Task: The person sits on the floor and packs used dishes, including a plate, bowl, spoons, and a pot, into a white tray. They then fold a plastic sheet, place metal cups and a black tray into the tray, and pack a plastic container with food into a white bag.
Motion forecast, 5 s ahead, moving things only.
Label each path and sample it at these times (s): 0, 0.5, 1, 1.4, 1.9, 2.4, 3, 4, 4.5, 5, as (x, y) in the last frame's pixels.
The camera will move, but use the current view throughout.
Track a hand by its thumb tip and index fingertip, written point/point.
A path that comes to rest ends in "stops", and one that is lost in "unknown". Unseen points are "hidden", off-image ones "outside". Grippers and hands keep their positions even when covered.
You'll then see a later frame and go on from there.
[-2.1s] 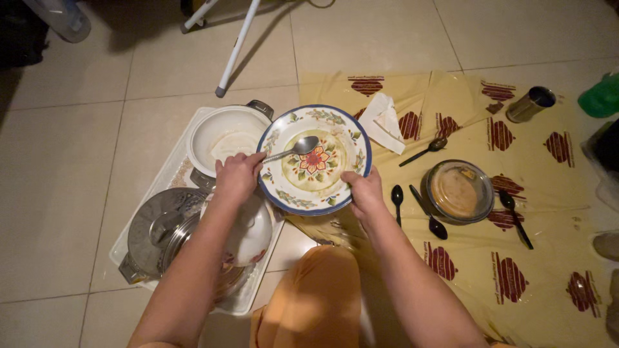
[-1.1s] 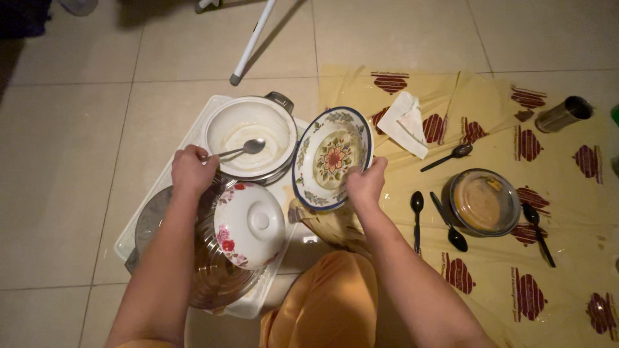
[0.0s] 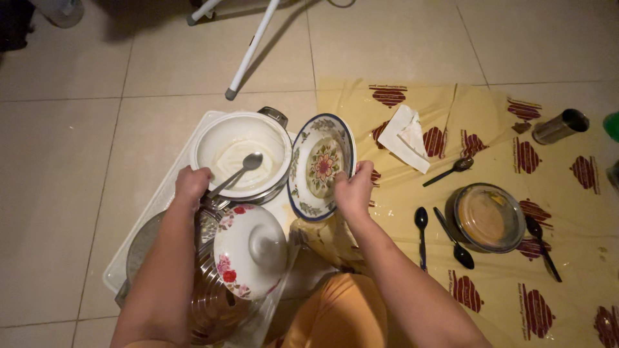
floral plate with blue rim: (322, 166) (292, 156) (283, 160) (273, 173) stops
steel pot with white bowl inside: (243, 156) (223, 139) (225, 141) (227, 148) (227, 151) (240, 144) stops
black plastic spoon: (422, 234) (422, 234) (422, 234) (422, 234) (422, 234) (422, 234) (430, 213) (474, 206) (487, 173) (476, 146)
black plastic spoon: (455, 242) (455, 242) (455, 242) (455, 242) (455, 242) (455, 242) (455, 242) (434, 213) (541, 192) (548, 217)
black plastic spoon: (541, 244) (541, 244) (541, 244) (541, 244) (541, 244) (541, 244) (541, 244) (541, 244) (541, 244) (531, 219)
black plastic spoon: hidden hidden hidden (385, 243) (385, 243) (385, 243) (385, 243) (417, 224) (442, 179) (437, 154)
left hand: (208, 173)/(204, 171) (190, 164)/(188, 160) (191, 165)/(192, 159) (193, 170)/(194, 163) (194, 172)/(183, 168) (277, 159)/(276, 147) (375, 229)/(369, 231) (421, 212)/(424, 227) (444, 182)/(439, 192) (435, 163)/(422, 164)
right hand: (343, 172)/(356, 167) (308, 160)/(323, 153) (284, 165)/(290, 164) (280, 181)/(279, 175) (318, 171)/(320, 164) (382, 190)/(384, 186) (422, 234)/(426, 220) (432, 224)/(433, 218) (505, 214)/(508, 211) (519, 238)/(533, 235)

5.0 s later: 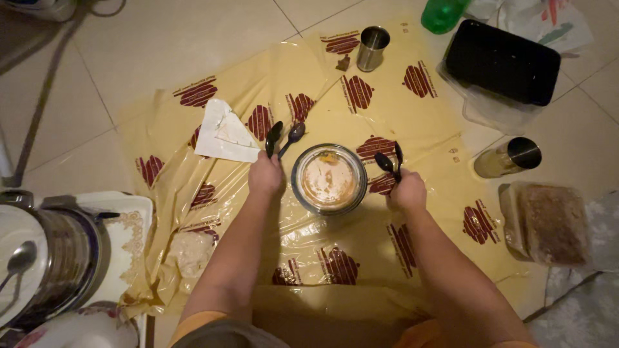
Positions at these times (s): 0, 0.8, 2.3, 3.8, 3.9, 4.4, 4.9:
black plastic spoon: (275, 137) (287, 160) outside (114, 267) (120, 259) (118, 244) (55, 252)
black plastic spoon: (399, 158) (402, 154) (167, 221) (199, 202) (198, 197) (182, 201) (93, 231)
black plastic spoon: (387, 165) (390, 166) (179, 233) (203, 214) (201, 209) (188, 214) (104, 237)
black plastic spoon: (269, 147) (280, 168) outside (119, 277) (126, 271) (121, 256) (65, 276)
round glass bowl with sauce: (329, 179) (332, 176) (57, 327) (159, 250) (161, 245) (152, 243) (138, 247)
left hand: (275, 156)/(267, 160) (297, 175)/(290, 186) outside (123, 279)/(127, 278) (131, 270)/(140, 271) (127, 258)/(135, 259) (78, 273)/(92, 274)
right hand: (387, 187)/(398, 177) (380, 180)/(384, 182) (184, 251)/(196, 243) (178, 236)/(197, 225) (179, 233)/(200, 222) (164, 237)/(191, 217) (101, 254)/(111, 237)

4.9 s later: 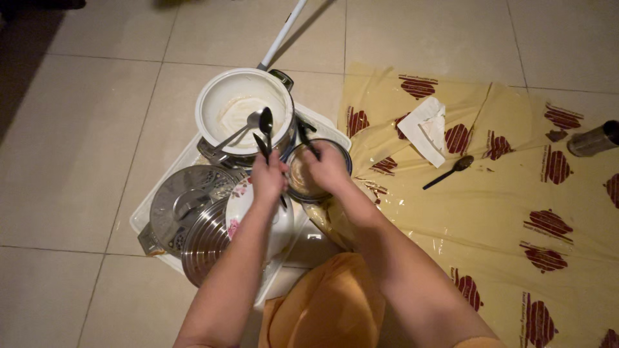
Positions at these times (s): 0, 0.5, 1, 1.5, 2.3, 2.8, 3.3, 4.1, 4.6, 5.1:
black plastic spoon: (267, 130) (259, 118) (259, 111) (259, 111) (259, 111) (259, 111) (259, 111) (259, 111) (259, 111) hidden
black plastic spoon: (307, 133) (275, 133) (268, 128) (268, 128) (268, 128) (268, 128) (268, 128) (268, 128) hidden hidden
black plastic spoon: (309, 143) (268, 127) (266, 132) (266, 132) (266, 132) (266, 132) (266, 132) (266, 132) hidden hidden
black plastic spoon: (263, 151) (250, 131) (249, 129) (249, 129) (249, 129) (249, 129) (249, 129) (249, 129) hidden hidden
yellow plastic sheet: (488, 213) (488, 213) (488, 213) (489, 223) (485, 223) (480, 214) (480, 210) (508, 227) (517, 237) (508, 229)
white paper napkin: (424, 130) (424, 130) (424, 130) (424, 130) (424, 130) (424, 130) (424, 130) (476, 141) outside outside
left hand: (276, 155)/(278, 162) (258, 140)/(237, 127) (327, 179)/(329, 173) (332, 210)/(341, 194) (348, 197)/(356, 183) (356, 200)/(359, 179) (365, 185)/(360, 166) (438, 198)/(424, 197) (458, 313)/(475, 282) (456, 283)/(465, 278)
right hand: (306, 153)/(311, 146) (283, 138)/(289, 120) (353, 161)/(361, 148) (375, 205)/(384, 194) (374, 214)/(377, 208) (447, 224)/(458, 227) (515, 256)/(517, 260) (540, 302)/(552, 317) (533, 326)/outside (538, 312)/(537, 316)

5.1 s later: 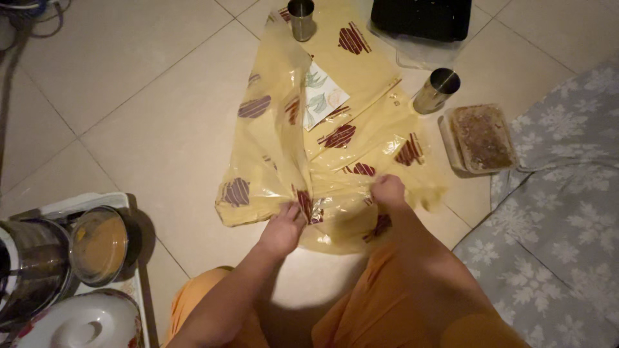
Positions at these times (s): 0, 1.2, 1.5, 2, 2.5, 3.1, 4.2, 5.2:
yellow plastic sheet: (324, 140) (288, 80) (282, 54) (271, 30) (274, 42) (271, 25) (284, 11) (284, 11)
white paper napkin: (322, 95) (309, 56) (305, 45) (301, 41) (305, 54) (303, 60) stops
small clear plastic lid: (423, 54) (423, 54) (423, 54) (423, 54) (423, 54) (423, 54) (423, 54) (406, 55)
large clear plastic lid: (416, 43) (416, 43) (416, 43) (416, 43) (416, 43) (416, 43) (416, 43) (393, 24)
left hand: (298, 229)/(303, 218) (287, 131)/(289, 135) (295, 124)/(290, 112) (262, 78)/(265, 80) (264, 113)/(271, 102) (282, 36)/(263, 10) (306, 7)/outside (303, 9)/outside
right hand: (368, 186)/(371, 188) (299, 148)/(299, 144) (287, 125)/(292, 110) (271, 99)/(281, 90) (273, 94)/(281, 93) (303, 48)/(310, 35) (402, 51)/(407, 58) (391, 48)/(391, 55)

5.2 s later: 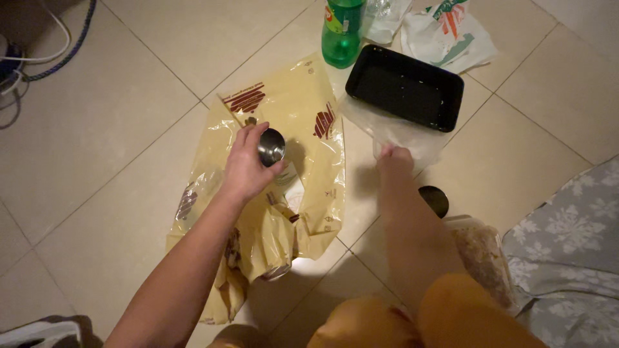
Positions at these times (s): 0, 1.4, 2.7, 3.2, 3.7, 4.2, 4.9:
steel cup: (270, 149) (274, 157) (273, 159) (274, 168) (280, 197) (280, 203) (280, 203)
black plastic tray: (404, 88) (404, 88) (332, 130) (320, 138) (311, 186) stops
small clear plastic lid: (404, 150) (401, 106) (347, 140) (327, 150) (320, 203) stops
large clear plastic lid: (389, 128) (338, 140) (338, 140) hidden hidden hidden hidden
clear container with brown food: (481, 259) (481, 259) (481, 259) (481, 259) (481, 259) (481, 259) (452, 249)
left hand: (282, 165)/(264, 124) (285, 173)/(273, 137) (288, 171)/(270, 137) (291, 177)/(273, 142) (293, 197)/(283, 162) (343, 206)/(339, 194) (415, 245)/(418, 249)
right hand: (388, 147)/(388, 152) (419, 128)/(427, 138) (390, 158)/(392, 157) (359, 183)/(362, 185) (346, 231)/(354, 224) (506, 223)/(501, 225) (548, 252)/(531, 253)

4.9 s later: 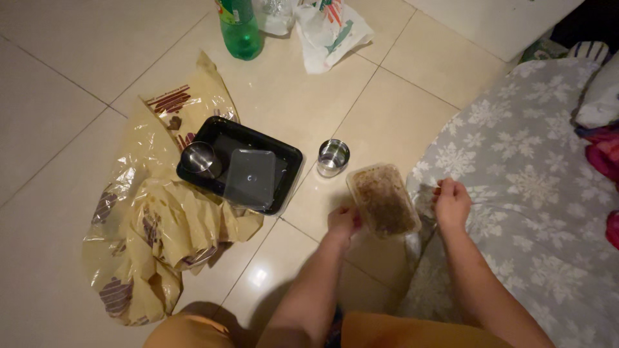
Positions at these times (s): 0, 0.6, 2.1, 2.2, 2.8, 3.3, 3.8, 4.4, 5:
clear container with brown food: (383, 200) (386, 201) (384, 219) (384, 220) (376, 225) (349, 227) (360, 227) (396, 230) (382, 212)
left hand: (355, 206)/(359, 210) (356, 203)/(360, 203) (354, 202)/(351, 200) (353, 203)/(349, 202) (340, 210)/(340, 219) (318, 215)/(316, 222) (326, 208)/(322, 213) (358, 222)/(352, 221) (350, 207)/(349, 209)
right hand: (447, 181)/(439, 186) (419, 187)/(406, 200) (399, 196)/(403, 209) (398, 195)/(402, 209) (386, 197)/(392, 212) (362, 196)/(353, 206) (376, 186)/(366, 197) (399, 191)/(398, 206) (386, 181)/(390, 195)

